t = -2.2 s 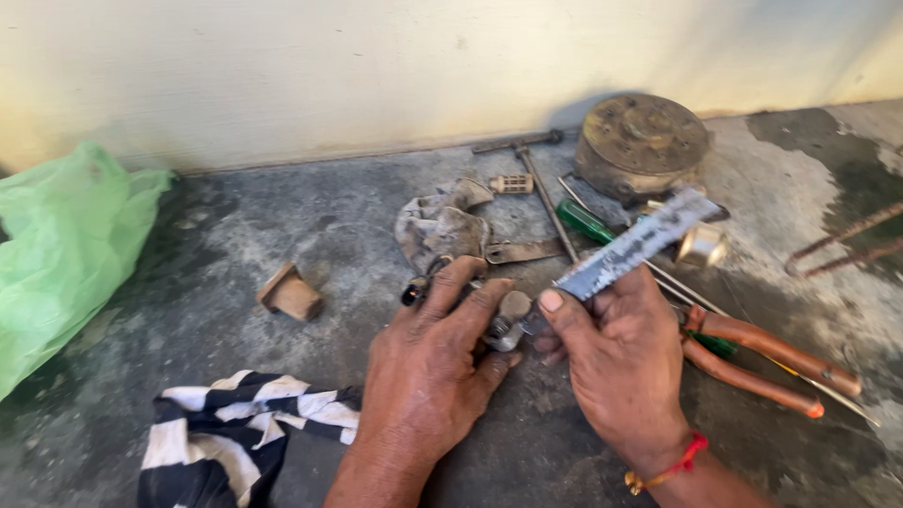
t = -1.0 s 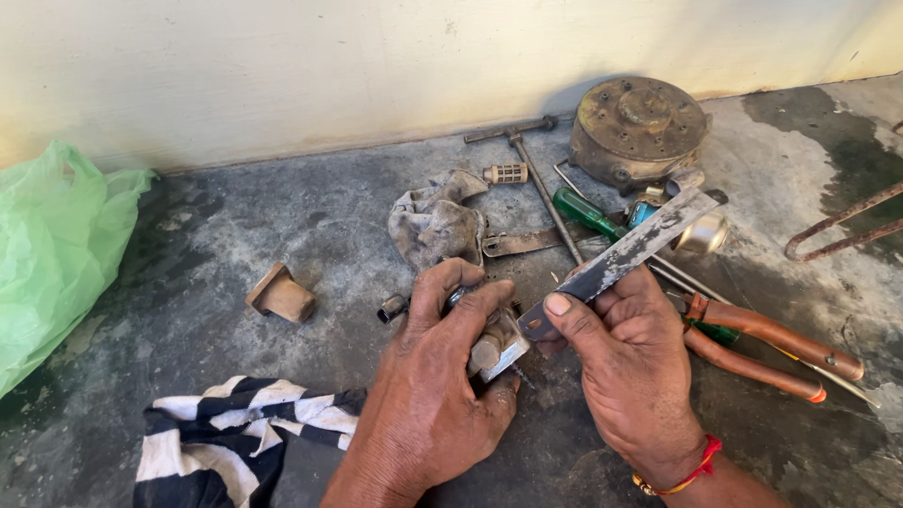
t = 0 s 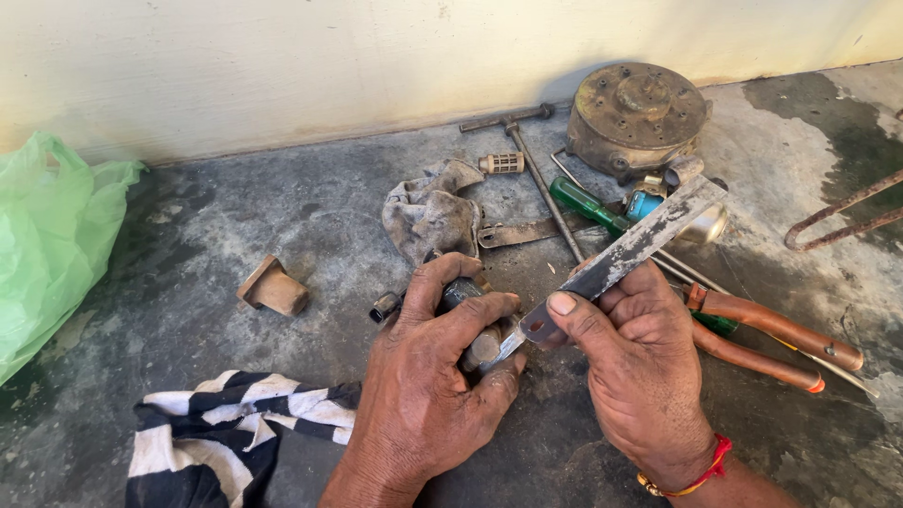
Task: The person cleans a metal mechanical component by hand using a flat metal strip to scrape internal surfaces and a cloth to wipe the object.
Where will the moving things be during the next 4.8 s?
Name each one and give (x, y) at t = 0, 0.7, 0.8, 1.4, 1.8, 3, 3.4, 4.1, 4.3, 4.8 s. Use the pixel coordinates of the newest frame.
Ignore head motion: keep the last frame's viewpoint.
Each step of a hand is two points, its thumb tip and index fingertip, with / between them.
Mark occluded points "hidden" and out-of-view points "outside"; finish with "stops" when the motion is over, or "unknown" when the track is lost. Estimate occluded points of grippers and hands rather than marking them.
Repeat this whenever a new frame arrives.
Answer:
flat metal strip: (625, 254) (630, 266) (626, 285) (639, 277) (634, 249) (611, 236) (618, 233) (617, 248) (621, 253) (603, 241)
metal mechanical component: (471, 323) (474, 318) (475, 315) (490, 307) (480, 300) (471, 308) (478, 312) (448, 317) (449, 317) (470, 314)
left hand: (517, 368)/(508, 303) (521, 373)/(515, 306) (521, 368)/(511, 299) (527, 359)/(508, 291) (528, 356)/(507, 282) (514, 351)/(499, 283) (530, 362)/(515, 281) (501, 377)/(488, 278) (513, 376)/(492, 288) (515, 365)/(502, 293)
right hand: (568, 302)/(580, 272) (560, 313)/(576, 283) (544, 320)/(566, 291) (549, 301)/(574, 277) (548, 303)/(576, 277) (532, 279)/(560, 254) (545, 277)/(557, 249) (539, 289)/(539, 270) (541, 298)/(541, 274) (530, 282)/(538, 267)

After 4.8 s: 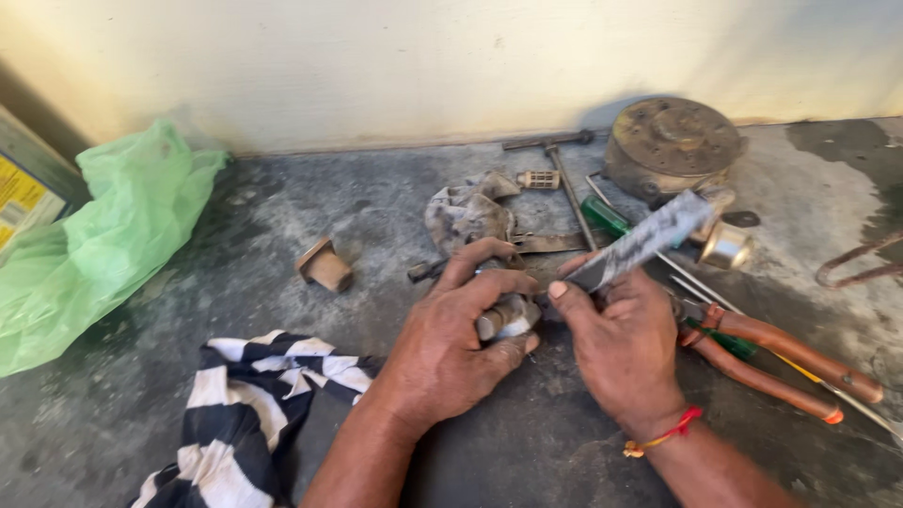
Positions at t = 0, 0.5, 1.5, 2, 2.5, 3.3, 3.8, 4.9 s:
flat metal strip: (629, 250) (637, 263) (637, 284) (658, 284) (666, 286) (665, 298) (666, 256) (633, 290)
left hand: (538, 350)/(532, 285) (534, 344)/(532, 282) (521, 344)/(523, 278) (527, 341)/(523, 277) (531, 343)/(524, 276) (537, 337)/(527, 267) (540, 337)/(525, 275) (520, 345)/(532, 277)
right hand: (558, 281)/(567, 268) (559, 285)/(564, 272) (557, 301)/(558, 288) (573, 304)/(570, 292) (587, 305)/(586, 291) (577, 306)/(575, 297) (583, 280)/(591, 268) (547, 317)/(544, 304)

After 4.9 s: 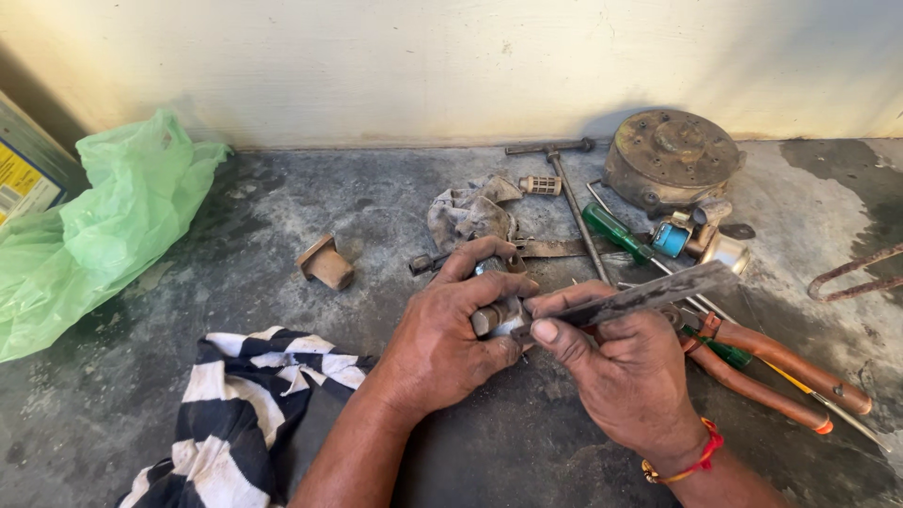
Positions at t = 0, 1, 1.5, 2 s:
flat metal strip: (628, 301) (623, 283) (634, 280) (624, 286)
right hand: (544, 326)/(541, 313) (538, 308)/(531, 301) (558, 300)/(542, 295) (544, 301)/(531, 296)

